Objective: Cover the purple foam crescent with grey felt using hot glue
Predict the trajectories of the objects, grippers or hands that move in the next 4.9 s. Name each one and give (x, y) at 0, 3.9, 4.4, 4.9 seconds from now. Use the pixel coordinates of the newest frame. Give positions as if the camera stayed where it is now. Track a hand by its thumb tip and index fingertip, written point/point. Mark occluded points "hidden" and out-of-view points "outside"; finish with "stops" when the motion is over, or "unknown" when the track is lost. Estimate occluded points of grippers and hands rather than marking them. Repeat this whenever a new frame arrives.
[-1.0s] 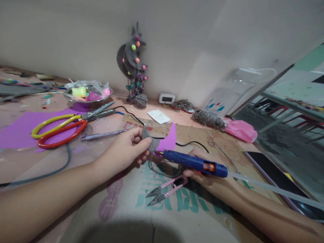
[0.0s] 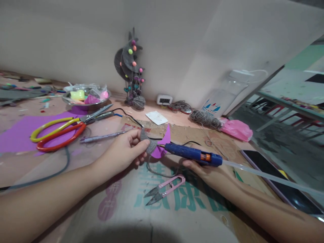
purple foam crescent with grey wrapped end: (158, 150) (162, 155) (164, 157) (162, 158)
blue hot glue gun: (192, 154) (169, 105) stops
left hand: (150, 141)/(143, 146) (149, 151)/(141, 157) (151, 152)/(146, 157) (151, 152)/(145, 156)

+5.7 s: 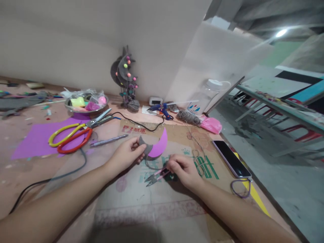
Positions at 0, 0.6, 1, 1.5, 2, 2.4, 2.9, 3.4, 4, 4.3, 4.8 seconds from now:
purple foam crescent with grey wrapped end: (155, 150) (154, 142) (154, 142) (154, 151) (156, 148) (154, 143) (154, 138) (152, 135) (154, 137) stops
grey yarn strand: (157, 168) (152, 159) (148, 155) (159, 142) (167, 134) (147, 155) (151, 151) (150, 161) (151, 159) (147, 151) (151, 154)
left hand: (148, 147)/(144, 150) (146, 140)/(142, 144) (146, 140)/(141, 144) (148, 145)/(148, 132) (147, 144)/(146, 130) (144, 141)/(144, 130) (149, 146)/(147, 138) (148, 147)/(144, 135) (143, 139)/(144, 137) (144, 141)/(147, 139) (146, 146)/(149, 142)
right hand: (169, 162)/(170, 172) (157, 159)/(156, 152) (150, 156)/(149, 159) (163, 141)/(161, 144) (169, 138)/(169, 141) (150, 160)/(147, 155) (153, 156)/(152, 158) (154, 194)/(152, 195) (160, 145)/(159, 149) (150, 159)/(145, 156) (154, 158)/(156, 153)

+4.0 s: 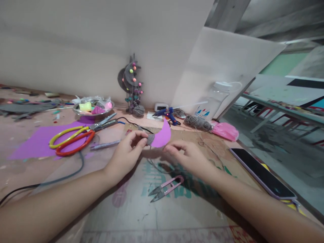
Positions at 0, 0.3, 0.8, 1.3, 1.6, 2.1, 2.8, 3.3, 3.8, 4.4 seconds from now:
purple foam crescent with grey wrapped end: (158, 139) (160, 141) (161, 140) (162, 150) (164, 152) (168, 160) (161, 162) (164, 165) stops
grey yarn strand: (156, 166) (151, 158) (156, 162) (162, 155) (166, 149) (168, 149) (163, 152) (167, 149) (159, 138) (161, 154)
left hand: (146, 140)/(147, 139) (148, 143)/(152, 141) (149, 149)/(154, 144) (157, 159)/(154, 152) (157, 159)/(154, 153) (158, 165)/(157, 159) (149, 149)/(152, 146) (150, 148)/(152, 145) (147, 145)/(150, 140) (148, 147)/(152, 148)
right hand: (166, 148)/(165, 154) (154, 165)/(149, 162) (159, 164)/(161, 158) (168, 154)/(166, 155) (172, 144)/(171, 147) (171, 144)/(171, 147) (167, 148)/(167, 151) (170, 143)/(171, 145) (170, 142)/(163, 136) (160, 152)/(162, 155)

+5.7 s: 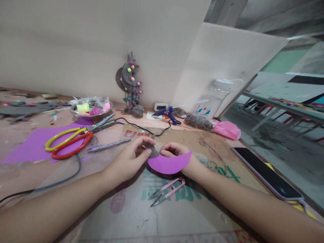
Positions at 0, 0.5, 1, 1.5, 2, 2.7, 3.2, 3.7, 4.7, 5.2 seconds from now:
purple foam crescent with grey wrapped end: (165, 164) (160, 150) (161, 147) (157, 146) (158, 149) (160, 160) (159, 161) (158, 162) (160, 164) (160, 165)
pink-handled thread snips: (168, 192) (168, 192) (168, 192) (166, 191) (155, 192) (166, 149) (165, 152) (165, 153) (167, 150) (166, 154)
grey yarn strand: (160, 153) hidden hidden hidden (180, 160) hidden hidden hidden hidden hidden
left hand: (150, 149)/(154, 144) (145, 138)/(146, 134) (151, 142)/(149, 150) (150, 137)/(148, 144) (151, 141)/(151, 144) (155, 148)/(159, 148) (155, 149)/(160, 148) (156, 150)/(159, 154) (156, 151)/(160, 152) (156, 151)/(162, 151)
right hand: (161, 151)/(160, 151) (162, 151)/(166, 162) (165, 147)/(168, 161) (177, 184)/(175, 172) (168, 185)/(165, 188) (172, 150)/(163, 144) (171, 151)/(162, 146) (169, 153)/(161, 148) (171, 150)/(163, 143) (169, 153)/(161, 148)

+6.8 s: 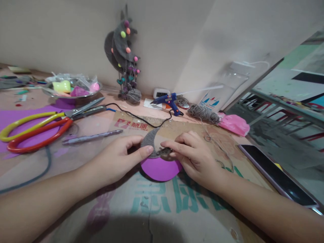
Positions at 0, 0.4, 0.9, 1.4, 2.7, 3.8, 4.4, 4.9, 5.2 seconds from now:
pink-handled thread snips: (167, 153) (166, 154) (165, 152) (169, 147) (169, 144) (168, 151) (166, 153) stops
right hand: (173, 151)/(162, 145) (172, 152)/(161, 146) (171, 152)/(161, 146) (173, 149)/(164, 138) (174, 147)/(164, 136) (172, 153)/(163, 144) (171, 152)/(161, 145) stops

